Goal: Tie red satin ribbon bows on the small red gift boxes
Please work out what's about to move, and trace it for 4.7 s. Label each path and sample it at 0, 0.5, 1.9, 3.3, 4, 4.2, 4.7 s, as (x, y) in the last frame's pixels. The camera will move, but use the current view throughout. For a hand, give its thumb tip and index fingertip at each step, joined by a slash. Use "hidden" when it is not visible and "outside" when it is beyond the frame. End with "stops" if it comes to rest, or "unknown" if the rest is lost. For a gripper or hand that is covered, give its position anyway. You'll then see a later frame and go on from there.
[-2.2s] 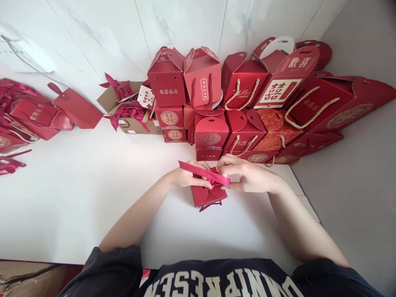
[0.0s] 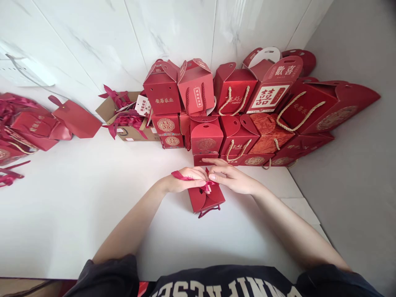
small red gift box: (206, 196) (204, 194) (199, 189) (204, 188) (209, 187) stops
red satin ribbon: (204, 184) (206, 186) (193, 184) (196, 187) (207, 177) (208, 178) (205, 181)
left hand: (207, 184)/(211, 195) (204, 182)/(210, 191) (195, 174)/(200, 176) (202, 178)/(206, 179) stops
right hand: (211, 177)/(210, 185) (214, 194)/(222, 198) (208, 178)/(199, 172) (213, 180)/(211, 179) (235, 161)/(229, 163) (242, 180)/(233, 175) (211, 178)/(212, 178)

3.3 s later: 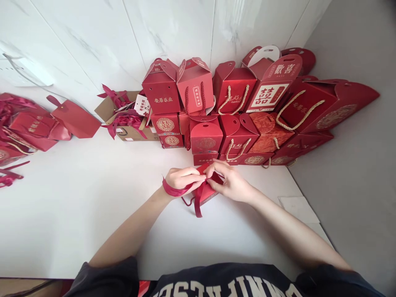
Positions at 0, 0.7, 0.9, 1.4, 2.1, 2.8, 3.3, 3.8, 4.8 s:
red satin ribbon: (196, 186) (207, 177) (208, 178) (205, 180) (202, 180) (203, 182) (203, 182) (205, 186) (205, 186)
left hand: (202, 178)/(206, 179) (203, 179)/(207, 181) (203, 178)/(207, 180) (203, 180)/(205, 180) (198, 179)/(191, 186) (184, 189)/(180, 191) (164, 173)/(159, 159) (200, 184)/(188, 198) (199, 184)/(188, 192)
right hand: (213, 180)/(211, 178) (235, 161)/(229, 162) (242, 179)/(233, 175) (211, 178)/(212, 178) (213, 180)/(218, 181) (217, 177)/(230, 183) (214, 177)/(227, 185) (215, 191)/(218, 199) (213, 193)/(218, 197)

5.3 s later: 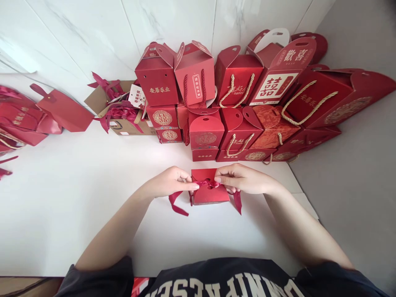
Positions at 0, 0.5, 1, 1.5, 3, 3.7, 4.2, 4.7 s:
small red gift box: (209, 187) (209, 187) (208, 187) (208, 186) (208, 188) (206, 193) (205, 196) (203, 193)
red satin ribbon: (207, 183) (208, 183) (207, 183) (207, 182) (206, 184) (206, 188) (211, 186) (201, 189)
left hand: (200, 187)/(193, 195) (202, 188)/(188, 193) (199, 191)/(185, 193) (195, 188)/(185, 192) (198, 188)/(184, 195) (196, 195)/(198, 200) (196, 191)/(198, 190) unknown
right hand: (216, 180)/(221, 189) (216, 180)/(223, 184) (216, 178)/(226, 182) (217, 179)/(230, 185) (215, 180)/(228, 186) (217, 186)/(227, 190) (219, 188)/(227, 190) (215, 184)/(226, 191)

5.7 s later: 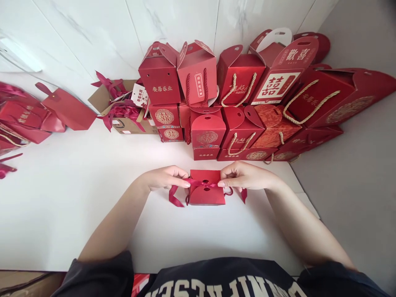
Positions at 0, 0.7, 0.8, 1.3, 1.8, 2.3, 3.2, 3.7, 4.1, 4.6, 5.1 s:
left hand: (194, 186)/(187, 192) (185, 201)/(186, 200) (189, 200)/(191, 199) (184, 187)/(179, 190) (188, 190)/(178, 193) (188, 195)/(187, 197) (201, 183)/(205, 178) (201, 188)/(205, 184) (202, 184)/(202, 186) (202, 184)/(192, 181) (201, 181)/(191, 180)
right hand: (219, 185)/(228, 191) (217, 181)/(227, 185) (217, 182)/(227, 185) (221, 181)/(231, 187) (220, 182)/(230, 185) (219, 182)/(229, 184) (218, 185)/(215, 189) (205, 183)/(194, 182) (206, 183)/(199, 180) (205, 178)/(204, 179) (204, 180)/(201, 181)

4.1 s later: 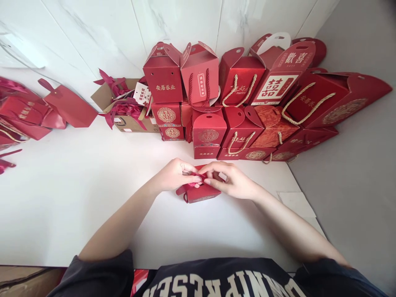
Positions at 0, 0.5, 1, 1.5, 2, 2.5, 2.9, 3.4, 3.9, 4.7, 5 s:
left hand: (203, 180)/(203, 183) (203, 180)/(192, 178) (201, 177)/(192, 176) (202, 184)/(192, 179) (196, 176)/(201, 179) (202, 177)/(203, 180) (197, 181)/(191, 186) (196, 185)/(190, 190) (189, 182)/(181, 186) (186, 185)/(193, 183) (189, 185)/(195, 182)
right hand: (206, 180)/(200, 177) (205, 175)/(204, 176) (204, 177)/(201, 178) (206, 181)/(202, 182) (208, 178)/(208, 178) (207, 180)/(203, 178) (205, 182)/(204, 180) (210, 178)/(214, 183) (218, 176)/(221, 180) (214, 179)/(204, 175) (214, 185)/(211, 178)

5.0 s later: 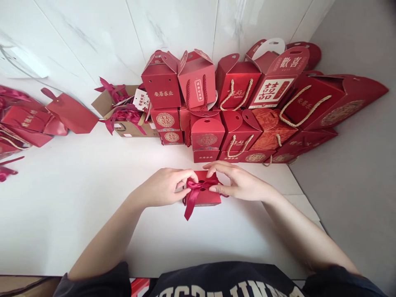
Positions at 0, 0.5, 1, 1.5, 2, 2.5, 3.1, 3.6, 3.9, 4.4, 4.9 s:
left hand: (189, 190)/(195, 187) (189, 183)/(194, 185) (197, 182)/(182, 187) (197, 187)/(183, 186) (194, 202)/(185, 194) (195, 203)/(186, 193) (200, 201)/(193, 191) (200, 202)/(188, 191) (200, 200)/(189, 190) (198, 191)/(189, 188) (200, 193)/(190, 187)
right hand: (213, 189)/(210, 183) (213, 181)/(218, 190) (211, 183)/(222, 194) (220, 191)/(227, 200) (209, 191)/(210, 194) (211, 200)/(208, 197) (217, 190)/(220, 189) (208, 187)/(206, 186) (216, 187)/(207, 187) (212, 174)/(212, 178) (217, 170)/(214, 171)

